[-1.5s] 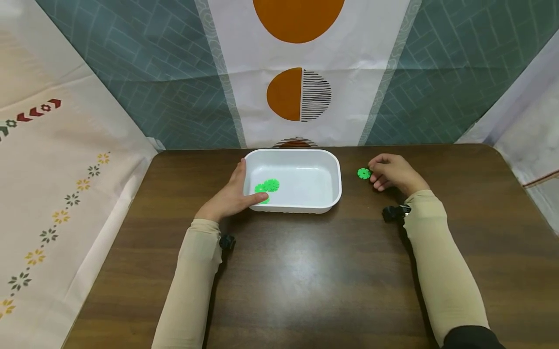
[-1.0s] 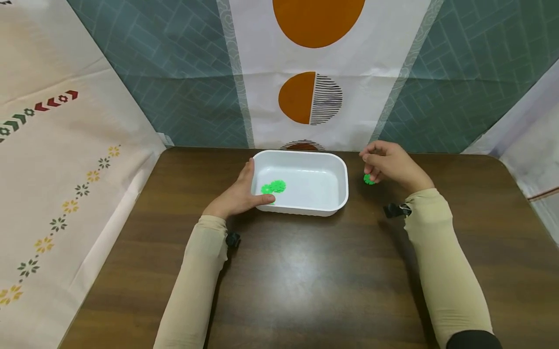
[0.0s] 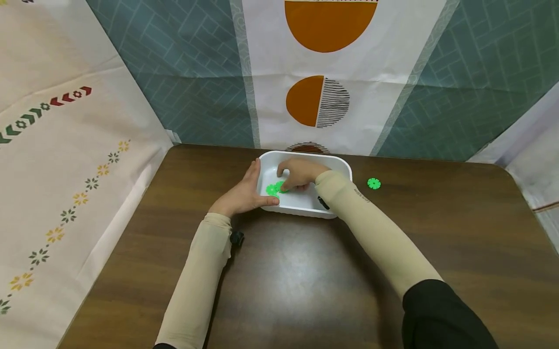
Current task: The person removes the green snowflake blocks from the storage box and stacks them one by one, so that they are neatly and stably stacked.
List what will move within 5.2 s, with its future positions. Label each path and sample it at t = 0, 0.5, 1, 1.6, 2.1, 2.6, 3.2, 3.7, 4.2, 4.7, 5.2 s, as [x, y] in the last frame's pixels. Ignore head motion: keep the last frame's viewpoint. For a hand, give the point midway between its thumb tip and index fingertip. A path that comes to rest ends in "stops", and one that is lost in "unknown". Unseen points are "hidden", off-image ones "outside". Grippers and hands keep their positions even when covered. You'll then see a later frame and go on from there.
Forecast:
green snowflake block: [280, 186] [278, 183] [277, 185] [277, 167] [289, 150] [336, 146] [374, 153] [376, 164] [379, 171] [377, 180] [375, 181]
right hand: [278, 183] [276, 187] [274, 189] [274, 169] [287, 152] [332, 146] [372, 153] [376, 162] [378, 170] [377, 177] [375, 179]

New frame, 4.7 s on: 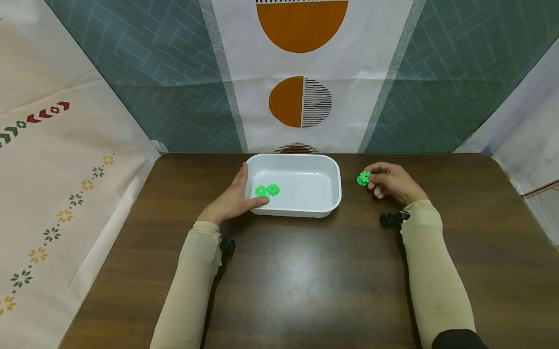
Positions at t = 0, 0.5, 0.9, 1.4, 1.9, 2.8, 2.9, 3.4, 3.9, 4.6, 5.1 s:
right hand: [365, 174] [364, 175] [364, 177] [365, 177] [364, 177] [364, 177] [364, 177] [365, 176] [370, 165] [278, 170] [269, 190]

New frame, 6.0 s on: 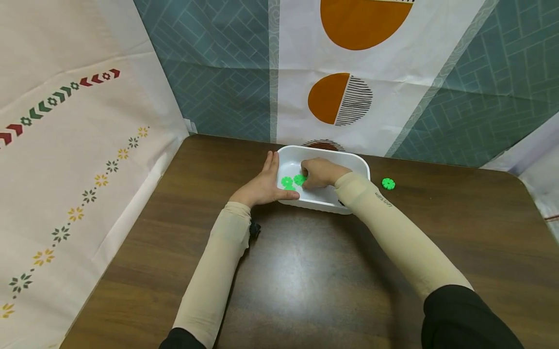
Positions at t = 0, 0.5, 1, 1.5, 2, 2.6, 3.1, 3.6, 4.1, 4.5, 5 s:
green snowflake block: [300, 179] [301, 176] [311, 163] [346, 146] [387, 149] [398, 173] [391, 180] [389, 182] stops
right hand: [302, 183] [305, 178] [311, 165] [344, 148] [382, 153] [398, 171] [392, 177] [390, 180] stops

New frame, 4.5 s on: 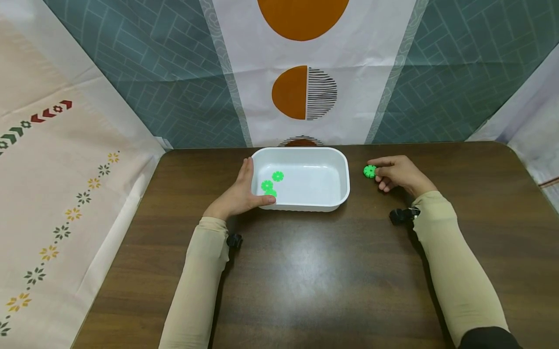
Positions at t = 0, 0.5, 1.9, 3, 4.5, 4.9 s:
green snowflake block: [278, 175] [278, 175] [278, 175] [278, 175] [277, 168] [288, 147]
right hand: [370, 167] [370, 167] [363, 150] [276, 161] [276, 171] [286, 152]

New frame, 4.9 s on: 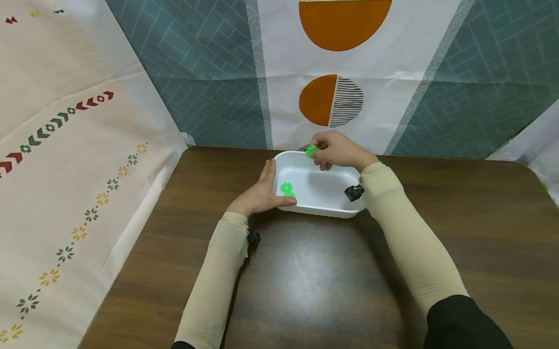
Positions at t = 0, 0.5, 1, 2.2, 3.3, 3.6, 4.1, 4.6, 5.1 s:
green snowflake block: [311, 151] [339, 150] [378, 156] [389, 180] stops
right hand: [310, 156] [335, 153] [373, 155] [389, 176] stops

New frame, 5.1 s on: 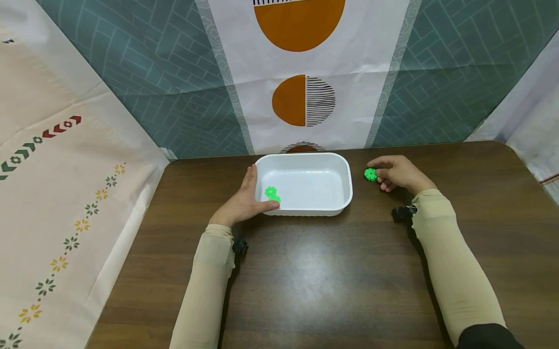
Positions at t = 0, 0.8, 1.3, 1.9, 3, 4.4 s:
green snowflake block: [271, 192] [271, 192] [271, 192] [271, 192] [274, 185] [363, 143]
right hand: [370, 169] [376, 154] [303, 150] [267, 185] [273, 186] [360, 141]

